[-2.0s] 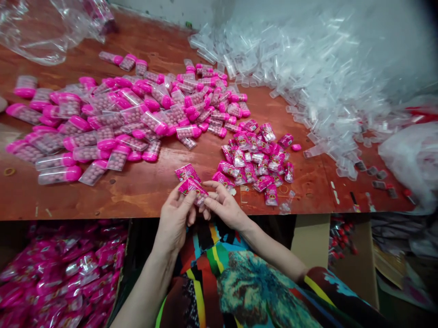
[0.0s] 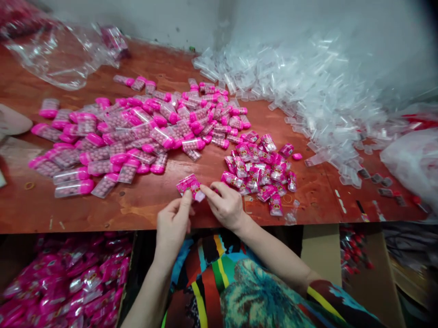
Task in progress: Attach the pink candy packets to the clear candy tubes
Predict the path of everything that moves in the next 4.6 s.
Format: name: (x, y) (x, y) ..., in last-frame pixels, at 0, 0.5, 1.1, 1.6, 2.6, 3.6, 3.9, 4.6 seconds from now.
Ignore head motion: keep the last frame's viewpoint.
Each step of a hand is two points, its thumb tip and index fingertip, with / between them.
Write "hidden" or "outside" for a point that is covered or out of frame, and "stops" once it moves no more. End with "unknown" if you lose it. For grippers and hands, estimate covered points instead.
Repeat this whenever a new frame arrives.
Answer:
pink printed candy packet: (188, 185) (186, 182) (166, 175) (166, 182) (187, 184) (192, 185) (194, 184) (196, 186)
clear candy tube with pink cap: hidden hidden hidden (200, 165) (208, 192) (211, 197) stops
left hand: (194, 194)/(192, 211) (196, 184)/(189, 202) (166, 176)/(163, 188) (164, 183)/(159, 189) (189, 179)/(185, 192) (193, 181)/(192, 196) (195, 183)/(194, 198) (212, 191)/(204, 203)
right hand: (208, 195)/(197, 189) (191, 181)/(193, 176) (182, 142)/(190, 143) (200, 165)/(195, 154) (210, 189)/(207, 182) (214, 192)/(209, 185) (216, 190)/(209, 182) (210, 199)/(208, 184)

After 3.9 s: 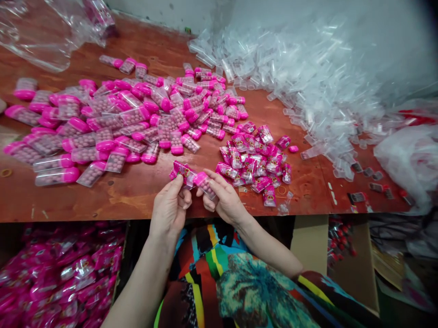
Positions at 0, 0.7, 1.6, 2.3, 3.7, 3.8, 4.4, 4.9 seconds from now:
pink printed candy packet: (185, 172) (186, 174) (185, 172) (184, 175) (195, 181) (196, 182) (203, 182) (219, 182)
clear candy tube with pink cap: (205, 186) (204, 186) (195, 190) (197, 189) (200, 188) (200, 187) (205, 184) (221, 184)
left hand: (187, 172)/(185, 187) (203, 180)/(195, 193) (201, 181)/(197, 195) (199, 180)/(198, 197) (207, 186)/(207, 204) (209, 189)/(207, 207) (198, 187)/(193, 180) (176, 187)/(177, 191)
right hand: (207, 179)/(202, 172) (201, 188)/(200, 173) (195, 198)/(196, 175) (203, 193)/(194, 180) (205, 190)/(200, 174) (204, 192)/(200, 173) (213, 191)/(210, 175) (190, 191)/(182, 181)

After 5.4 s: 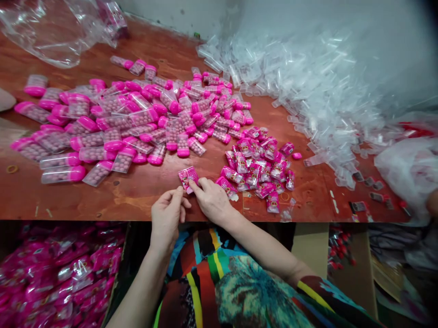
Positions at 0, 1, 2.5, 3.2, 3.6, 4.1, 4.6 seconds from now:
clear candy tube with pink cap: hidden hidden (219, 176) (214, 179) (210, 182) (207, 184) (205, 186)
left hand: (186, 186)/(186, 196) (200, 178)/(192, 194) (194, 169)/(188, 179) (190, 173)/(186, 181) (191, 173)/(189, 179) (190, 173)/(188, 182) (202, 175)/(200, 189)
right hand: (195, 191)/(188, 182) (195, 175)/(194, 169) (223, 178)/(223, 175) (225, 183)/(216, 174) (214, 193)/(210, 178) (210, 197)/(207, 181) (207, 200)/(201, 186)

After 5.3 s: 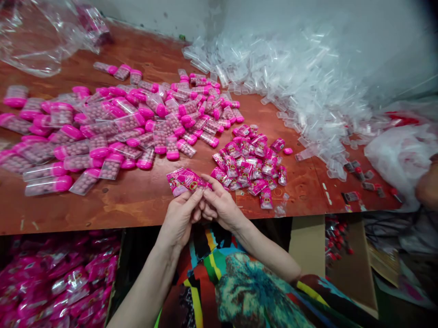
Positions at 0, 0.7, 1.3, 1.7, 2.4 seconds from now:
pink printed candy packet: (192, 180) (196, 187) (212, 183) (215, 183) hidden
clear candy tube with pink cap: (201, 186) (200, 189) (214, 184) (217, 184) hidden
left hand: (204, 188)/(201, 205) (210, 193)/(192, 176) (173, 188)/(172, 182) (170, 187)/(173, 199) (175, 181)/(178, 199)
right hand: (203, 190)/(199, 179) (204, 198)/(200, 187) (208, 186)/(205, 168) (187, 189)/(185, 190) (197, 189)/(188, 188)

